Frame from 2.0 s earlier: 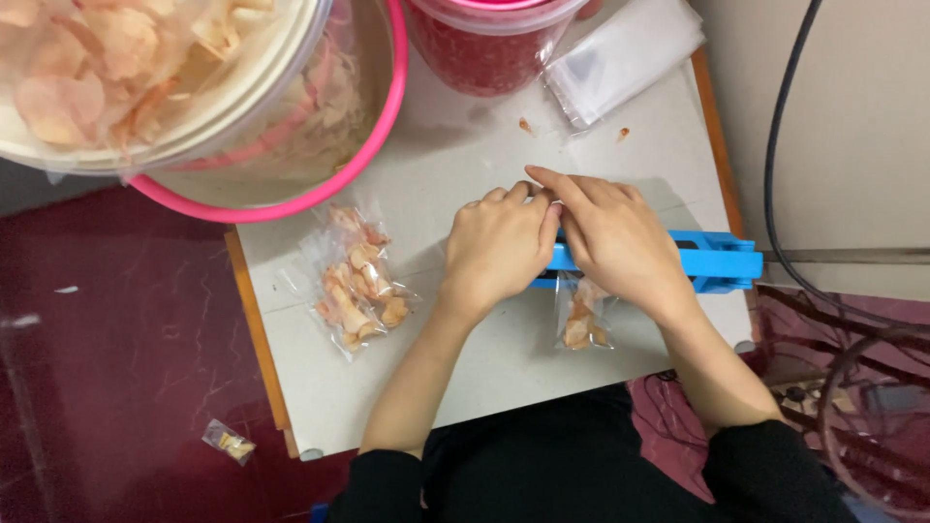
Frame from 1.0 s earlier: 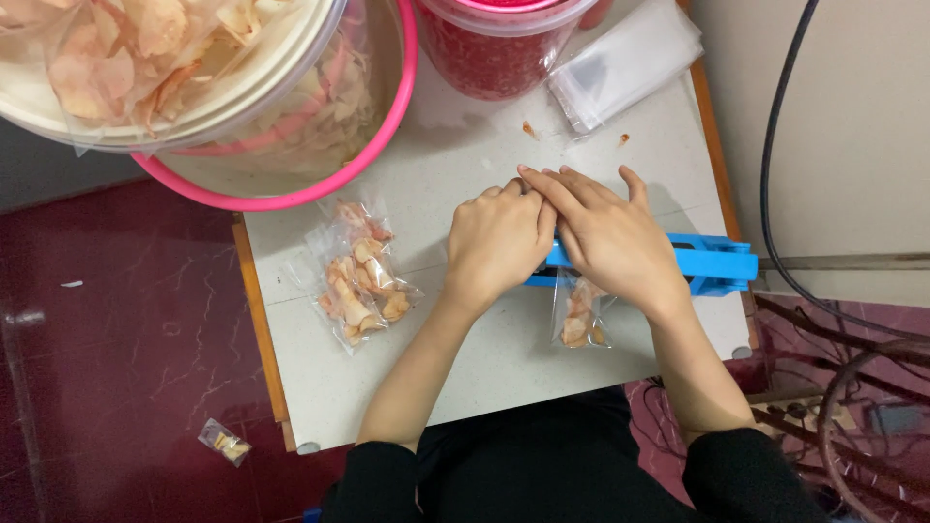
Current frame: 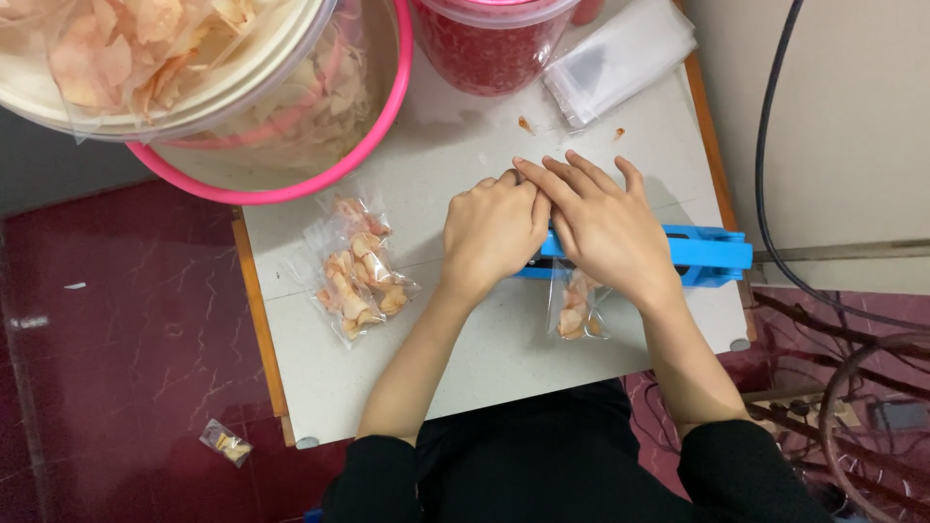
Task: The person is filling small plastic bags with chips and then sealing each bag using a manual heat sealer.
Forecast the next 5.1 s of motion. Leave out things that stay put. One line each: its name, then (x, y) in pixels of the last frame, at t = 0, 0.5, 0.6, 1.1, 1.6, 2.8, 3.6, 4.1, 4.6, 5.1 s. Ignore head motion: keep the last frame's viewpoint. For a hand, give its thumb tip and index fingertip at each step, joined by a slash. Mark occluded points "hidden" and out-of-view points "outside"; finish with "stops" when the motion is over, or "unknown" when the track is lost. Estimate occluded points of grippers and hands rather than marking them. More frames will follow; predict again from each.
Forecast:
blue heat sealer with black handle: (618, 251) (616, 254) (617, 253) (613, 257) (614, 257) (614, 256) (612, 259) (597, 259) stops
left hand: (539, 196)/(528, 203) (543, 191)/(536, 186) (544, 192)/(538, 184) (544, 196)/(540, 180) (545, 195)/(540, 185) (546, 195)/(539, 188) (549, 198)/(547, 175) (476, 304)/(485, 259) (563, 333)/(542, 301) (561, 325)/(559, 314)
right hand: (553, 205)/(525, 170) (548, 200)/(538, 165) (550, 198)/(541, 166) (552, 203)/(544, 169) (555, 206)/(545, 175) (554, 205)/(546, 177) (561, 203)/(552, 177) (702, 249)/(687, 220) (608, 331)/(603, 319) (582, 311)/(573, 314)

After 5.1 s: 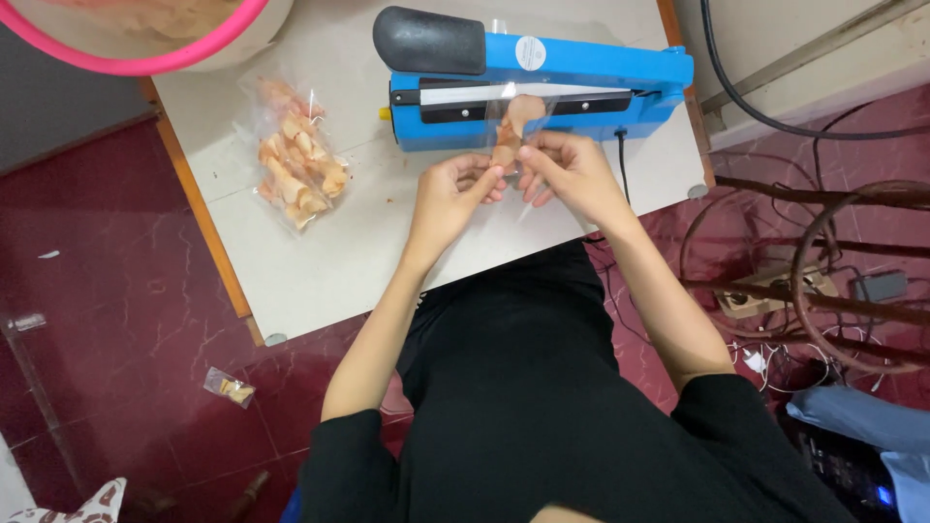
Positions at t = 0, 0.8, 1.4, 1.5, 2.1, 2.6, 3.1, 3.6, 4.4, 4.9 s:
small clear bag of chips: (516, 125) (484, 147) (398, 205) (384, 207) (355, 69) outside outside outside (304, 40) (295, 18)
left hand: (501, 170)/(501, 164) (469, 158)/(460, 142) (390, 201)/(363, 166) (386, 194)/(336, 144) (361, 26)/outside outside outside outside outside outside/(266, 36)
right hand: (519, 149)/(513, 159) (497, 186)/(504, 194) (437, 237)/(425, 199) (429, 233)/(424, 193) (424, 85)/outside (415, 3)/outside outside outside outside outside

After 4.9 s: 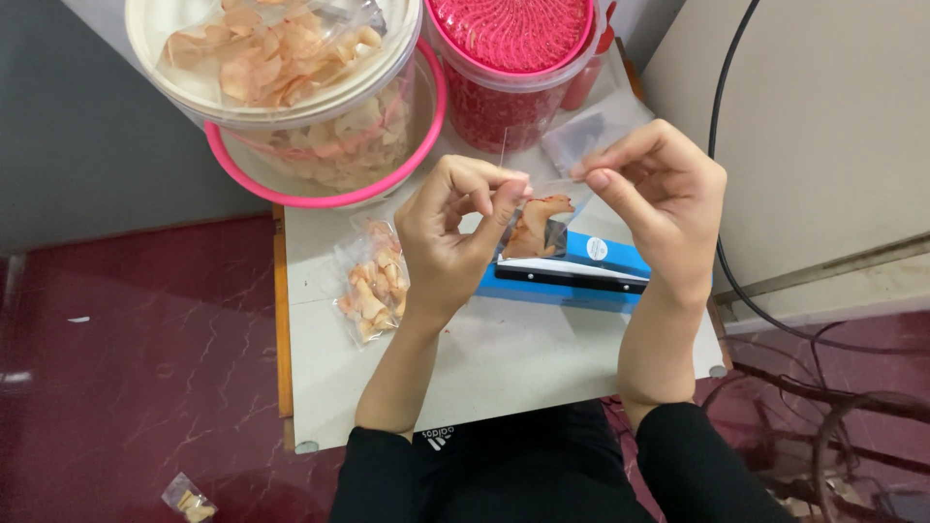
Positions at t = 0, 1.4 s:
small clear bag of chips: (539, 218) (542, 239)
left hand: (524, 181)/(487, 215) (538, 206)/(485, 189)
right hand: (586, 167)/(600, 165) (570, 196)/(576, 204)

